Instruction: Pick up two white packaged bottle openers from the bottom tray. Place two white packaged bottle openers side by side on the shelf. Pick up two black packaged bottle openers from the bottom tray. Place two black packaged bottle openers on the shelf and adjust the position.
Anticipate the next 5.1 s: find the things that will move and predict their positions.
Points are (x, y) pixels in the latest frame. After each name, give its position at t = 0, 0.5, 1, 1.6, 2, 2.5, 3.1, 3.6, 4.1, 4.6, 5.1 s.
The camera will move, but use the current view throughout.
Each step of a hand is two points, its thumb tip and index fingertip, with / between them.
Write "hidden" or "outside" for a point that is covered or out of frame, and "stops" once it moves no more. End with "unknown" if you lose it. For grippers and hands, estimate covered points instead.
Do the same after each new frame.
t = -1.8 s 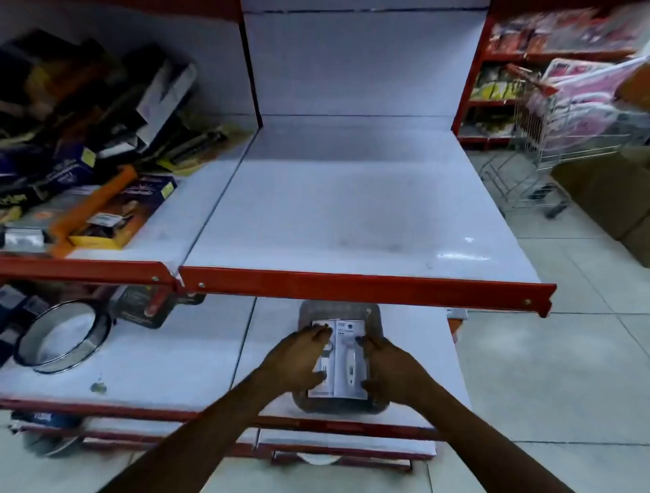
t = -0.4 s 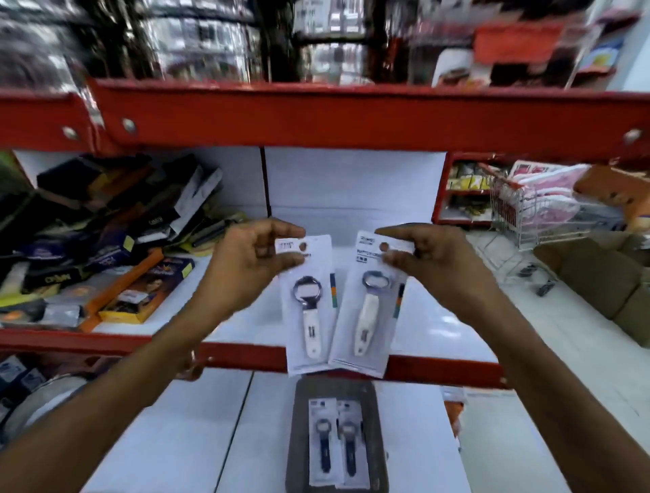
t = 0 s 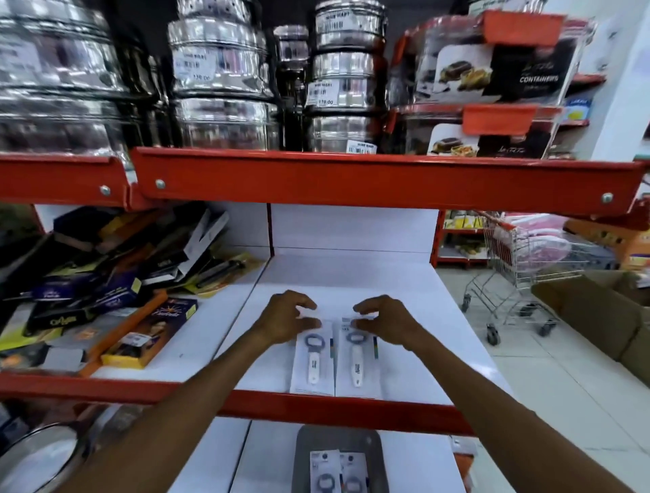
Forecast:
black packaged bottle opener: (325, 478) (325, 478) (325, 478) outside outside outside outside (338, 472) (379, 339) (389, 362) (393, 363)
black packaged bottle opener: (353, 479) (353, 479) (353, 479) outside outside outside outside (411, 442) (435, 342) (431, 366) (440, 367)
left hand: (319, 327)/(312, 311) (327, 366)/(326, 343) (325, 374)/(325, 356) outside/(330, 472) outside/(340, 446) outside/(337, 422) (316, 490)/(322, 452) (334, 426)/(331, 406) (379, 292)/(375, 286) (397, 336)/(389, 317) (402, 381)/(396, 344)
right hand: (354, 326)/(359, 315) (351, 346)/(348, 344) (369, 361)/(358, 342) outside/(356, 477) outside/(338, 453) outside/(339, 446) (352, 481)/(352, 443) (417, 410)/(401, 389) (420, 289)/(404, 282) (418, 327)/(414, 313) (433, 356)/(431, 352)

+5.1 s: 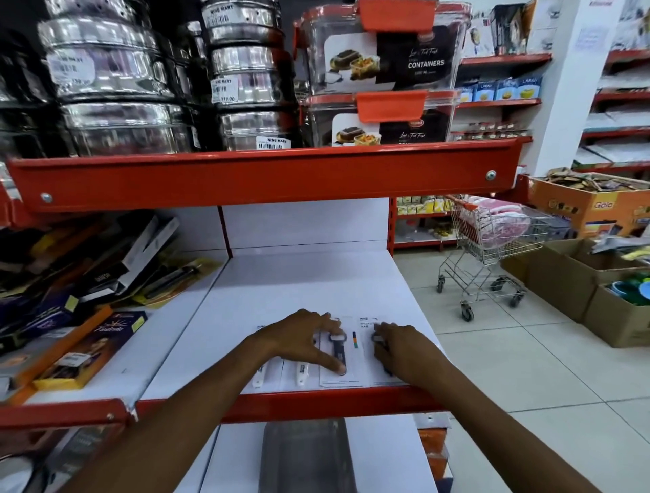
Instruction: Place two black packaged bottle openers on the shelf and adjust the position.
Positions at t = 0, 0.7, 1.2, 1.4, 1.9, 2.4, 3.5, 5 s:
left hand: (344, 369)/(344, 333) (347, 377)/(346, 342) (314, 359)/(318, 317) (304, 372)/(304, 331) (297, 376)/(300, 337) (292, 376)/(297, 339) (302, 374)/(305, 331) (259, 386)/(269, 336)
right hand: (376, 341)/(377, 337) (372, 345)/(373, 339) (363, 345)/(365, 324) (354, 355)/(354, 333) (354, 356)/(352, 342) (354, 356)/(352, 342) (330, 361)/(332, 340) (333, 351)/(346, 334)

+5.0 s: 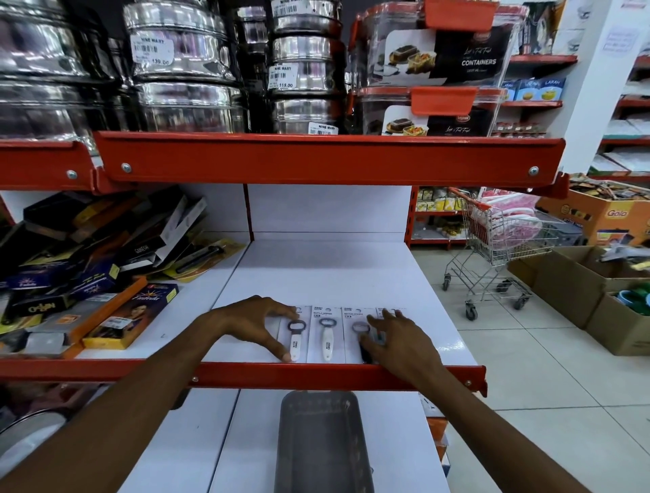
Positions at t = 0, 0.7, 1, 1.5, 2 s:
right hand: (360, 330)/(370, 316) (362, 332)/(368, 317) (315, 339)/(322, 314) stops

